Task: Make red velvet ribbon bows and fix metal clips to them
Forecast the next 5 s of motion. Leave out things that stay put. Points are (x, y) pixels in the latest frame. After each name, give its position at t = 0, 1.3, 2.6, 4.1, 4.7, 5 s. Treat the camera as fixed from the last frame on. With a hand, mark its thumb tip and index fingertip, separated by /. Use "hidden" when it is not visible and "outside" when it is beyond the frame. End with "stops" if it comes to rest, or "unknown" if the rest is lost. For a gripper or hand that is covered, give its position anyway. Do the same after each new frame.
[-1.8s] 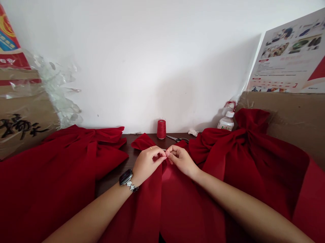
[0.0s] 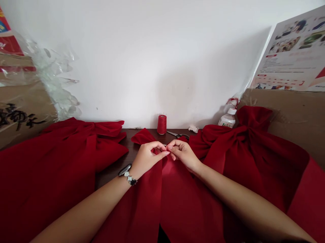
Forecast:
left hand: (168, 152)/(167, 152) (169, 163)/(173, 165) (167, 156)/(170, 159) (166, 147)/(164, 145) (163, 145)/(161, 142) (164, 145)/(161, 142)
right hand: (168, 145)/(168, 150) (166, 155)/(168, 157) (164, 149)/(168, 154) (169, 151)/(164, 149) (171, 152)/(162, 143) (171, 152)/(161, 143)

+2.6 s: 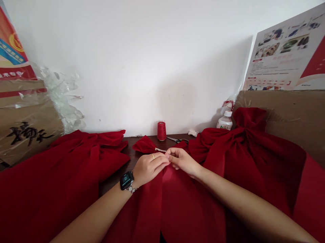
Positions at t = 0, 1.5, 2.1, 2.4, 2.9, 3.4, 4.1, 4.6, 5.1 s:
left hand: (166, 163)/(169, 165) (164, 154)/(163, 152) (161, 152)/(160, 149) (162, 152)/(160, 149) (161, 152)/(159, 148) (161, 151)/(158, 148) (164, 154)/(160, 152) (161, 156)/(152, 159) (162, 157)/(153, 160)
right hand: (162, 156)/(167, 160) (168, 158)/(163, 156) (170, 158)/(160, 150) (170, 159)/(160, 150) (169, 159)/(159, 150) (168, 158)/(159, 151) (167, 156)/(165, 149) (165, 159)/(166, 154) (168, 159)/(168, 156)

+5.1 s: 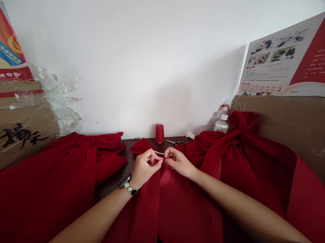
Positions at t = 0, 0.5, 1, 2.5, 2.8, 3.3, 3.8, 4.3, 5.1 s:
left hand: (160, 159)/(151, 163) (160, 159)/(151, 163) (160, 159)/(151, 163) (161, 160)/(152, 163) (160, 160)/(151, 163) (158, 156)/(147, 158) (154, 149)/(150, 151) (159, 157)/(161, 153) (163, 160)/(164, 163)

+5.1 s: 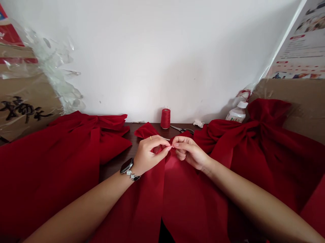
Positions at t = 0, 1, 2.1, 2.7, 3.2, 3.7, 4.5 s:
left hand: (169, 146)/(171, 149) (167, 144)/(169, 142) (165, 143)/(166, 146) (166, 143)/(167, 142) (169, 150)/(172, 151) (171, 151)/(164, 153) (172, 151)/(162, 154)
right hand: (174, 145)/(176, 148) (172, 141)/(175, 145) (170, 144)/(172, 148) (174, 139)/(176, 144) (173, 143)/(171, 147) (171, 149)/(168, 150) (171, 150)/(168, 151)

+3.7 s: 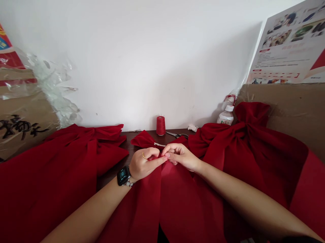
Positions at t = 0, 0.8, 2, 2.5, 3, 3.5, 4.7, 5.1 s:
left hand: (165, 157)/(159, 160) (166, 158)/(157, 161) (166, 159)/(166, 162) (165, 159)/(164, 162) (165, 162)/(167, 163) (165, 163)/(169, 164) (165, 150)/(162, 148) (164, 150)/(162, 147)

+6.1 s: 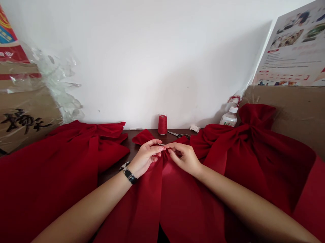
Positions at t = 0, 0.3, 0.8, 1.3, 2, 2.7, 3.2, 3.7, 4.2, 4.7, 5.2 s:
left hand: (164, 147)/(162, 143) (164, 147)/(161, 143) (164, 147)/(161, 141) (165, 147)/(162, 140) (165, 148)/(162, 140) (165, 148)/(162, 141) (165, 147)/(161, 141) (164, 152)/(157, 151) (164, 153)/(158, 155) stops
right hand: (169, 150)/(163, 148) (169, 151)/(163, 148) (170, 149)/(163, 147) (170, 148)/(163, 148) (168, 149)/(168, 149) (167, 148)/(167, 149) (169, 148)/(168, 144) (168, 146)/(168, 148) (167, 149)/(166, 143) (166, 153)/(168, 152) (167, 152)/(168, 153)

